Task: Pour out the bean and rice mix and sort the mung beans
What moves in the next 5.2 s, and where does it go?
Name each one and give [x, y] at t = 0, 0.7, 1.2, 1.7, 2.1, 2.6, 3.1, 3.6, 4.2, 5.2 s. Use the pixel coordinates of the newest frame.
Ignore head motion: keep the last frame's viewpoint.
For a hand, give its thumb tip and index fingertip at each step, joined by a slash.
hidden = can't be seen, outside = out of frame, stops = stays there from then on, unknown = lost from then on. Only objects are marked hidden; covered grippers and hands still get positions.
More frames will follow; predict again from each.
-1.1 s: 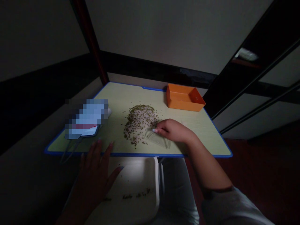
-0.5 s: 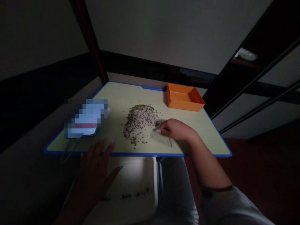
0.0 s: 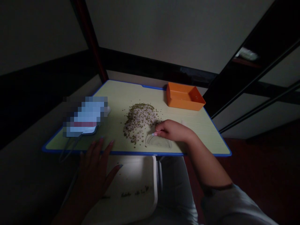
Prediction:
clear plastic protractor: [158, 140] [157, 141] [154, 147] [155, 144] [156, 138] [157, 140] [153, 140] [154, 144] [156, 142] [152, 142]
right hand: [154, 135]/[164, 138] [153, 136]/[162, 139] [149, 142]/[160, 143] [151, 138]/[161, 142] [154, 131]/[161, 136] [153, 134]/[161, 138] [149, 134]/[158, 139] [150, 137]/[160, 139] [151, 135]/[161, 138] [149, 135]/[157, 140]

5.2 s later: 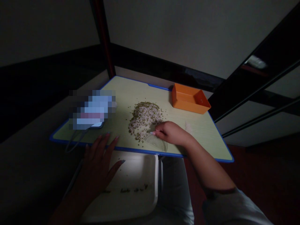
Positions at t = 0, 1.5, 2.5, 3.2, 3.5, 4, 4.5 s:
clear plastic protractor: [156, 141] [152, 136] [150, 138] [147, 142] stops
right hand: [153, 134]/[160, 139] [146, 129]/[151, 131] [145, 131]/[150, 133] [142, 136]/[148, 138] stops

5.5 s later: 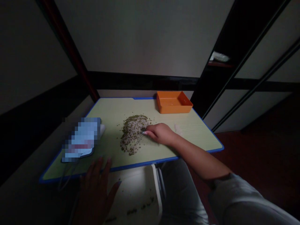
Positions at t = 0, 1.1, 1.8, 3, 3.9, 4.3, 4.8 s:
clear plastic protractor: [149, 138] [155, 143] [152, 145] [152, 145] [151, 145] [154, 153] [152, 150]
right hand: [144, 133]/[148, 135] [153, 137]/[157, 140] [148, 139]/[153, 143] [147, 139]/[152, 143] [147, 139]/[155, 145] [151, 141]/[159, 148] [158, 146]/[159, 145]

